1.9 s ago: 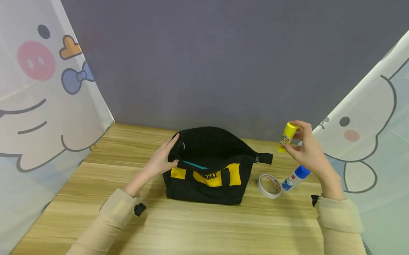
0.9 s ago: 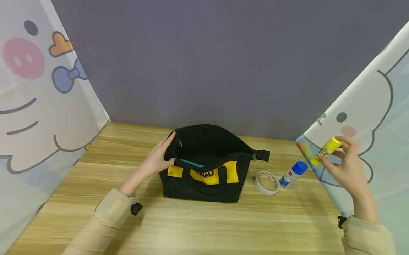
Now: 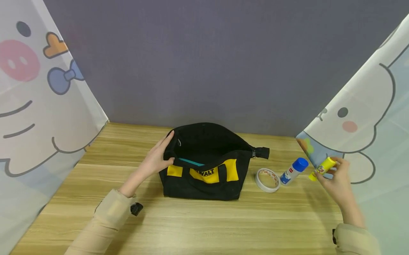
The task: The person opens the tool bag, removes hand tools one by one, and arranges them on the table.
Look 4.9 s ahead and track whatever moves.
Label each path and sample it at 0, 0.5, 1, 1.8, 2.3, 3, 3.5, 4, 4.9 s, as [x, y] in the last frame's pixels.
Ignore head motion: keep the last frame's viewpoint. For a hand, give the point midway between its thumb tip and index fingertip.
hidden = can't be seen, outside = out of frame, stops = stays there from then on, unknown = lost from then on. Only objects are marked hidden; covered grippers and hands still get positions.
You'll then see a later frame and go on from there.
yellow glue stick: [323, 169] [307, 175] [304, 176] [304, 178] [301, 180] stops
right hand: [331, 168] [317, 175] [312, 176] [312, 179] [316, 180] [332, 161] [309, 145] [267, 136] [208, 141]

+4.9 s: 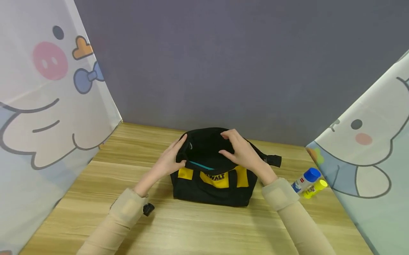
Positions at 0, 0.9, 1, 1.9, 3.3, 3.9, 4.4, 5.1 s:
teal utility knife: [203, 167] [203, 167] [203, 167] [203, 167] [199, 166] [199, 165] [202, 164] [205, 155]
right hand: [220, 145] [209, 152] [209, 154] [215, 169] [202, 174] [202, 174] [200, 171] [205, 162]

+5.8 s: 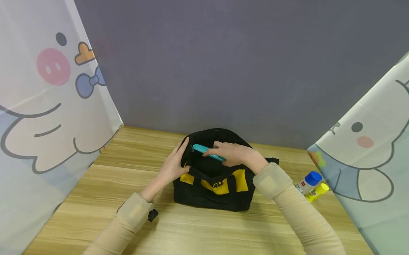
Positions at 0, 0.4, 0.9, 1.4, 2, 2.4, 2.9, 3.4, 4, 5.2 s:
teal utility knife: [212, 154] [216, 150] [228, 152] [251, 162] [277, 183] [286, 196] [285, 205] [280, 213] [276, 221] [273, 223]
right hand: [212, 163] [216, 160] [230, 162] [251, 173] [275, 193] [284, 207] [282, 215] [277, 224] [271, 230] [267, 228]

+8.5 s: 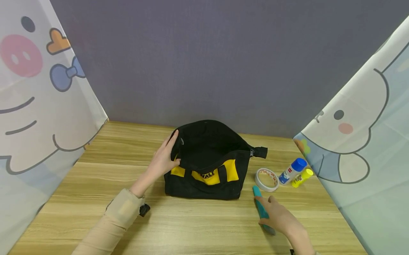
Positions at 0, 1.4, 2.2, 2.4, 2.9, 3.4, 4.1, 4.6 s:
right hand: [258, 215] [244, 190] [227, 170] [220, 166] [210, 156] [203, 154] [201, 161] [197, 171]

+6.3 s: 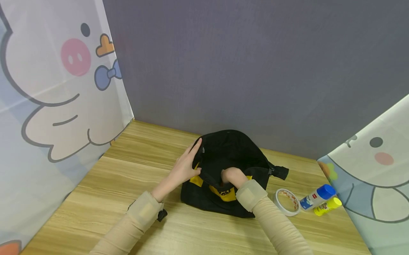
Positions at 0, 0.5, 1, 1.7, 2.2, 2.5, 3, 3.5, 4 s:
orange and black tape measure: hidden [221, 181] [219, 179] [218, 177] [218, 176] [218, 175] [218, 174] [218, 172] [219, 166]
right hand: [226, 183] [222, 177] [220, 178] [218, 178] [217, 176] [217, 176] [216, 177] [216, 172] [218, 169]

